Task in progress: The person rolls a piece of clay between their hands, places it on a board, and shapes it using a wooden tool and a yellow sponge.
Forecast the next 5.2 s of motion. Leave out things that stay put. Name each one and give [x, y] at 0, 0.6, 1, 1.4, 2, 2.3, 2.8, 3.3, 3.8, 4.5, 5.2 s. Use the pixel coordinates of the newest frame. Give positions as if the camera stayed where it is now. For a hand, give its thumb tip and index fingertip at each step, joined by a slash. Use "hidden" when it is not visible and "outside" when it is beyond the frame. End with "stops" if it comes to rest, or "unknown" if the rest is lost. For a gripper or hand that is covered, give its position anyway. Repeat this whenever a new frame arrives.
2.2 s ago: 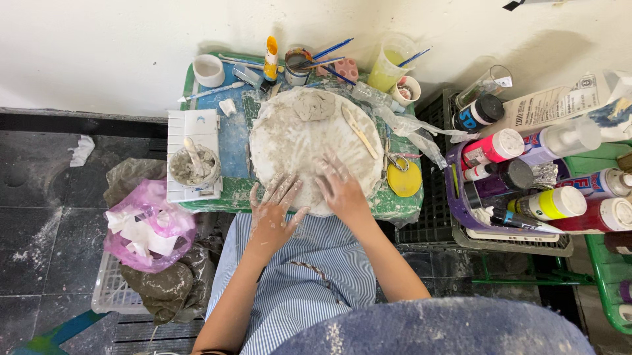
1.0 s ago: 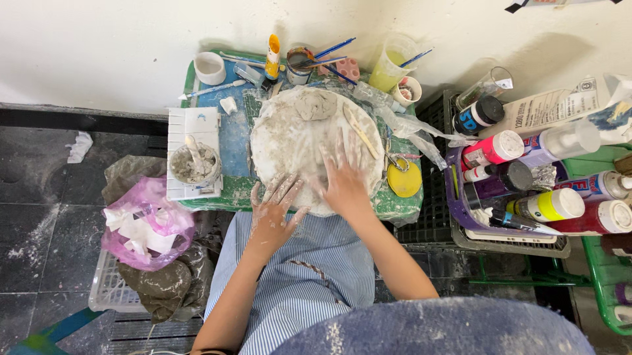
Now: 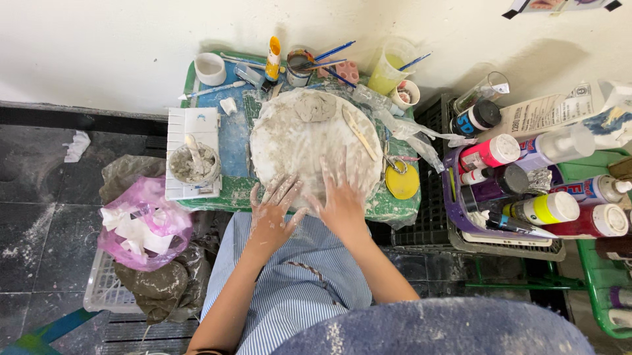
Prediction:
small round piece of gray clay: hidden [323, 152] [310, 201] [316, 204] [319, 208] [313, 205] [320, 207] [313, 203] [315, 204] [307, 204] [334, 202]
left hand: [306, 211]/[297, 183] [305, 211]/[299, 184] [268, 160]/[315, 143] [280, 164]/[330, 147] [279, 170]/[331, 144] [274, 162]/[329, 142] [268, 172]/[324, 142] [264, 167]/[322, 141] [258, 186]/[307, 141] [246, 176]/[307, 139] [319, 200]/[333, 193]
right hand: [304, 195]/[323, 156] [314, 162]/[326, 142] [299, 218]/[307, 183] [325, 197]/[335, 154] [337, 189]/[355, 148] [348, 186]/[350, 146] [303, 210]/[310, 196] [301, 216]/[311, 187] [310, 213]/[315, 193] [300, 224]/[312, 186] [317, 211]/[327, 187]

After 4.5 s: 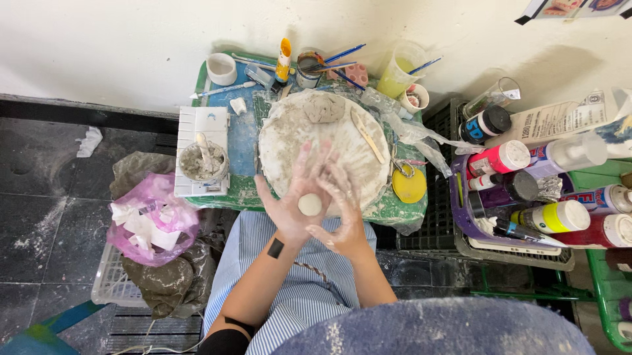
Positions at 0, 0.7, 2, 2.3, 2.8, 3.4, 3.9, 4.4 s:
small round piece of gray clay: [310, 204] [336, 203] [331, 207] [328, 208] [329, 206] [327, 206] [325, 202] [330, 199]
left hand: [249, 175]/[311, 139] [322, 201]/[336, 194] [321, 204]/[333, 199] [319, 206]/[334, 199] [314, 202]/[336, 194] [316, 208]/[331, 188] [314, 198]/[328, 188] [291, 183]/[333, 181]
right hand: [302, 223]/[315, 186] [319, 211]/[330, 188] [316, 215]/[325, 190] [314, 218]/[324, 190] [312, 217]/[319, 189] [317, 220]/[325, 187] [317, 219]/[327, 185] [318, 213]/[324, 185]

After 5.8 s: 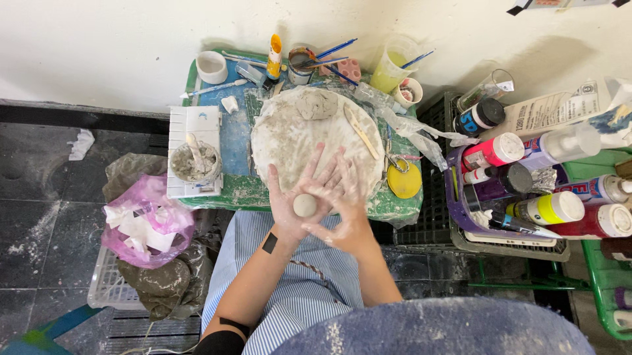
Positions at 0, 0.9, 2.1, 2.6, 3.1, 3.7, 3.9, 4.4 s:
small round piece of gray clay: [305, 205] [328, 196] hidden hidden [325, 158] stops
wooden modeling tool: [361, 133] [361, 133] [361, 133] [373, 127] [346, 93] [348, 92] [349, 94] [368, 119]
left hand: [266, 162]/[326, 143] [321, 203]/[333, 189] [311, 176]/[309, 149] [316, 157]/[313, 132] [340, 105]/[338, 97] [332, 95]/[335, 98] [330, 93]/[333, 96] [325, 115]/[322, 88]
right hand: [306, 220]/[313, 190] [315, 209]/[326, 182] [362, 151]/[369, 125] [369, 131]/[374, 119] [345, 110]/[355, 96] [343, 112]/[349, 104] [346, 115]/[353, 108] [372, 138]/[374, 131]

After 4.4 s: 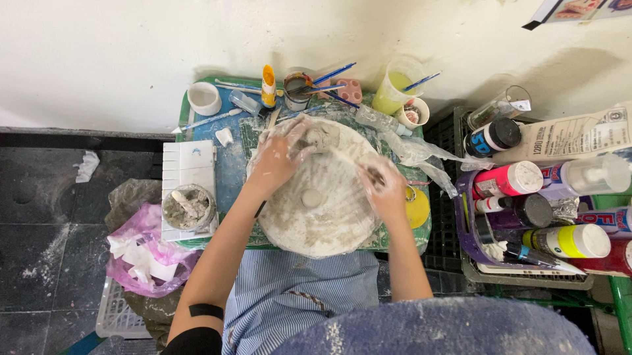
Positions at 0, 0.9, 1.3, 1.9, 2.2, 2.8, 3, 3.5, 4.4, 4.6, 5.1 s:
wooden modeling tool: [350, 162] [332, 203] [329, 201] [394, 188] [387, 187] [358, 196] [331, 203] [326, 201] [331, 203] [330, 205] [351, 196]
round white turntable board: [317, 186] [317, 186] [318, 174] [313, 169] stops
left hand: [309, 151]/[305, 123] [297, 209]/[304, 184] [302, 214]/[298, 182] [340, 188]/[347, 169] [334, 175]/[347, 151] [316, 151]/[326, 142] [303, 178]/[309, 166] [294, 210]/[299, 175] [313, 215]/[304, 184] [306, 214]/[299, 180] [306, 211]/[298, 183]
right hand: [359, 171]/[361, 165] [351, 212]/[344, 205] [345, 219]/[345, 210] [397, 198]/[403, 191] [388, 195]/[394, 189] [372, 205]/[375, 199] [346, 213]/[345, 205] [342, 213]/[341, 204] [348, 224]/[344, 212] [350, 227]/[346, 215] [363, 214]/[367, 210]

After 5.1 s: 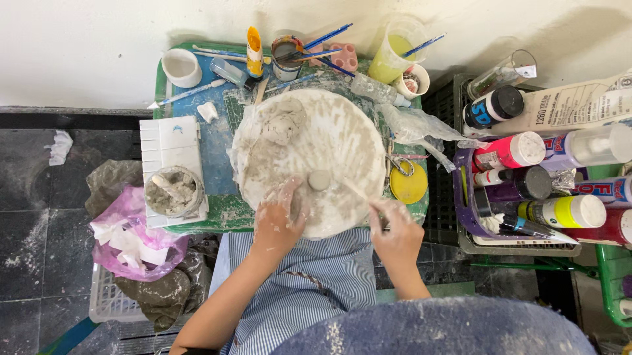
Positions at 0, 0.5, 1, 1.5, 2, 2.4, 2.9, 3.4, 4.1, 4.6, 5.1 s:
wooden modeling tool: [355, 190] [334, 186] [350, 184] [331, 173] [359, 159] [365, 153] [354, 151] stops
left hand: [306, 206]/[296, 176] [319, 193]/[306, 168] [322, 200]/[299, 164] [319, 200]/[303, 183] [336, 166]/[339, 147] [340, 172]/[339, 148] [261, 163]/[285, 147] [295, 200]/[292, 178] [325, 197]/[326, 162] [321, 190]/[310, 162] [322, 189]/[315, 160]
right hand: [369, 208]/[373, 203] [340, 212]/[343, 205] [354, 198]/[360, 188] [349, 187]/[353, 182] [358, 166]/[361, 160] [359, 166]/[362, 162] [319, 200]/[325, 172] [319, 199]/[331, 176] [334, 192]/[340, 177] [332, 183]/[331, 169] [336, 185]/[327, 172]

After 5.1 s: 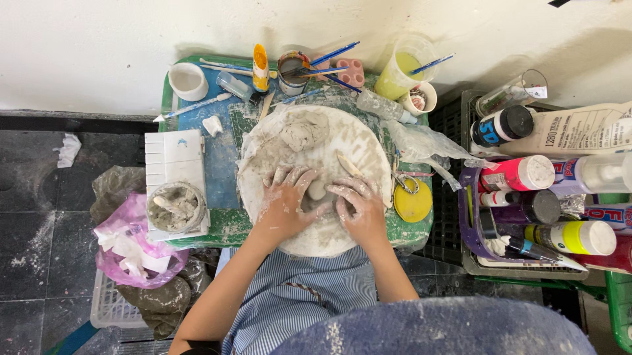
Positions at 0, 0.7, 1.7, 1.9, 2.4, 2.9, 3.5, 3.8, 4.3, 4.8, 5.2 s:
wooden modeling tool: [354, 171] [354, 171] [354, 171] [354, 171] [353, 171] [336, 190] [340, 178] [340, 182] [336, 181] [318, 177] [322, 168]
left hand: [325, 204]/[318, 176] [322, 201]/[318, 179] [325, 205]/[315, 178] [325, 204]/[317, 177] [326, 206]/[318, 176] [314, 208]/[314, 184] [320, 209]/[309, 180] [320, 212]/[307, 181] [319, 215]/[304, 177] [310, 215]/[300, 171] [296, 203]/[298, 168]
right hand: [338, 201]/[330, 187] [340, 207]/[330, 191] [341, 208]/[328, 188] [343, 205]/[332, 183] [353, 187]/[364, 175] [344, 203]/[344, 193] [354, 193]/[351, 187] [354, 188]/[349, 180] [359, 188]/[345, 172] [356, 177]/[333, 170] [354, 166]/[337, 161]

